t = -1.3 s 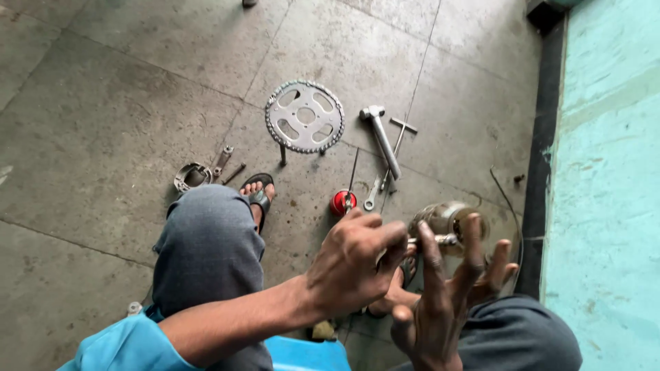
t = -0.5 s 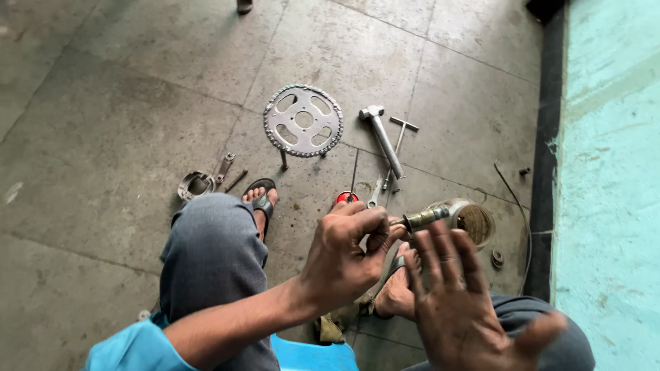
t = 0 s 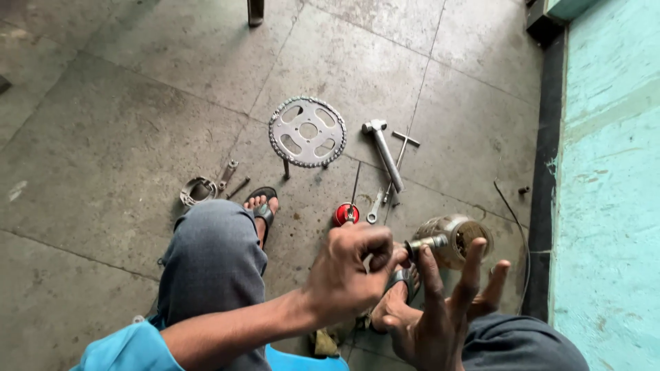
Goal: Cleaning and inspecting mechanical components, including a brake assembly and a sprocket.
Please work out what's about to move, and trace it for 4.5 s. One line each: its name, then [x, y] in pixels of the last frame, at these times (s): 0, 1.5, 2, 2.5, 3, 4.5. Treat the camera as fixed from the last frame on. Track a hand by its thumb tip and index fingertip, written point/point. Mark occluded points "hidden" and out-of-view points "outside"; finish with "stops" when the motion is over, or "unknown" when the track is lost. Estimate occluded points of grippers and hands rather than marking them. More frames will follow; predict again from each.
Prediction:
metal brake cam shaft: [423, 245] [416, 234] [404, 200] [363, 187] [387, 208] [522, 337]
dirty olive cloth rag: [330, 340] [330, 340] [358, 363] [369, 336] [366, 331] [368, 309]
left hand: [403, 257]/[377, 265] [391, 245]/[390, 243] [376, 214]/[367, 229] [354, 202]/[326, 228] [367, 233]/[347, 255] [175, 322]/[139, 327]
right hand: [390, 305]/[430, 241] [529, 293]/[440, 253] [354, 330]/[359, 320] [368, 326]/[369, 321] [377, 311]/[381, 308] [502, 331]/[500, 325]

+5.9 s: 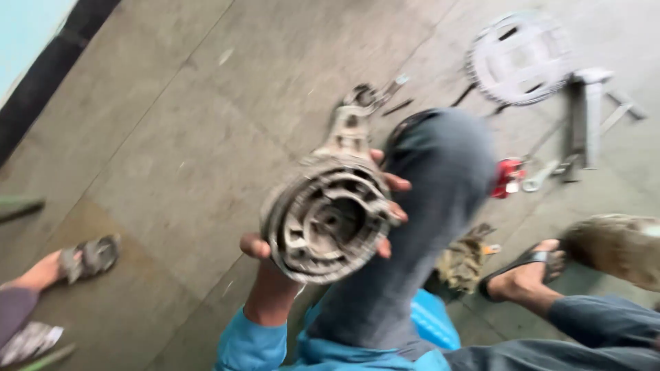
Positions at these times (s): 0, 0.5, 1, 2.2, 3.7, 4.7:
metal brake cam shaft: hidden outside outside [566, 365] [565, 359] [536, 342]
round metal brake backing plate: [328, 214] [535, 288] [534, 285] [538, 305] [559, 289] [540, 285]
left hand: [268, 234]/[352, 163] [536, 241]/[616, 276] [527, 224]/[613, 272] [559, 275]/[587, 295] [629, 303]/[585, 241] [601, 299]/[577, 248]

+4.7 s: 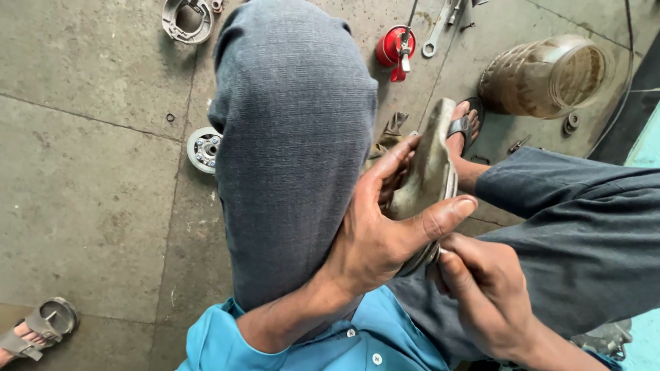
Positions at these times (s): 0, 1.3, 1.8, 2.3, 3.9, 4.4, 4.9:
metal brake cam shaft: [438, 255] [434, 242] [424, 254] [432, 247] hidden [418, 94] [421, 104]
round metal brake backing plate: [425, 196] [414, 204] [414, 212] [407, 202] [367, 67] [420, 62] [434, 68]
left hand: [464, 210]/[444, 143] [449, 212]/[410, 131] [443, 205]/[425, 149] [444, 211]/[403, 134] [393, 82]/[381, 70] [441, 55]/[426, 15] [483, 87]/outside
right hand: [443, 258]/[441, 261] [456, 238]/[438, 255] [428, 248]/[438, 237] [444, 242]/[425, 238] unknown

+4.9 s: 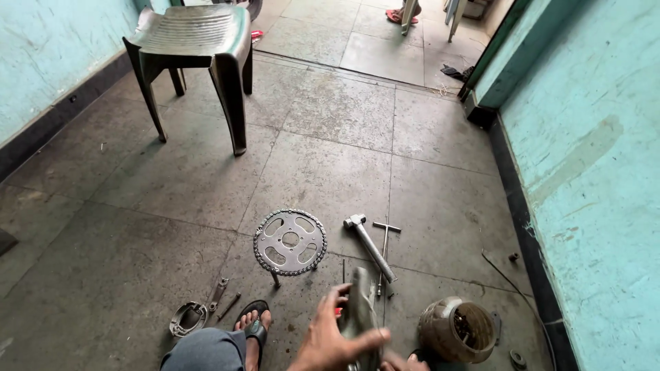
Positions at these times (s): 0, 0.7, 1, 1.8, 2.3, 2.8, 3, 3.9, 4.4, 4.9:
metal brake cam shaft: [378, 348] [371, 363] [374, 369] [386, 369] [385, 369] outside outside outside [381, 370] outside
round metal brake backing plate: [361, 325] [350, 342] [352, 345] [367, 342] [362, 334] [365, 355] [355, 333] [350, 346] [364, 326] [367, 342]
left hand: [382, 333]/[348, 288] [366, 314]/[337, 294] [367, 313]/[347, 294] [383, 321]/[363, 298] [381, 326]/[368, 298] [377, 333]/[368, 308] [370, 327]/[361, 293] [352, 307]/[367, 318] [380, 326]/[366, 281] [389, 336]/[374, 284]
right hand: [382, 358]/[379, 354] [374, 350]/[383, 368] outside/[385, 369] outside outside outside outside outside outside outside/[390, 370]

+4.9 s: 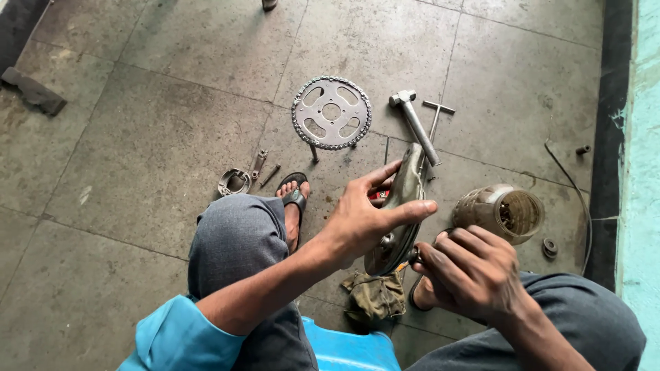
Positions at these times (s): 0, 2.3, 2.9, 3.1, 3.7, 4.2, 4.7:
metal brake cam shaft: [412, 255] hidden [574, 246] [524, 245] [473, 261] [443, 275] [401, 254]
round metal brake backing plate: [398, 216] [402, 213] [260, 329] [283, 347] [289, 333] hidden hidden
left hand: [429, 210]/[413, 159] [390, 205]/[412, 191] [260, 318]/[249, 306] [298, 345]/[266, 334] [267, 309]/[236, 310] [439, 270]/[428, 265] [409, 266]/[404, 266]
right hand: [418, 262]/[421, 242] outside/[650, 253] [588, 263]/[575, 279] [545, 254]/[538, 269] [482, 282]/[470, 290] [471, 300]/[475, 297] [428, 215]/[432, 220]

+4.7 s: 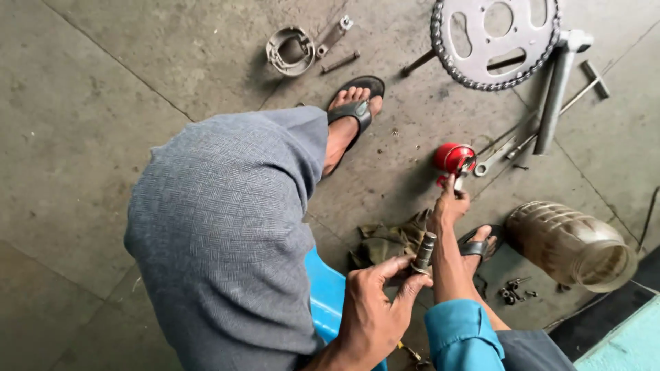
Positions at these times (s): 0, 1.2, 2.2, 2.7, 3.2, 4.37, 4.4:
metal brake cam shaft: [424, 254] [475, 293] [481, 291] [506, 311] stops
red oil can with long spout: [454, 160] [502, 351] [512, 357] [513, 359] [513, 357] [516, 349] [516, 352]
left hand: [427, 278]/[417, 267] [457, 311]/[450, 305] [464, 310]/[455, 302] [465, 321]/[475, 301] [459, 327]/[481, 307] [459, 333]/[486, 315] [458, 330]/[485, 314]
right hand: [453, 174]/[452, 180] outside outside outside outside stops

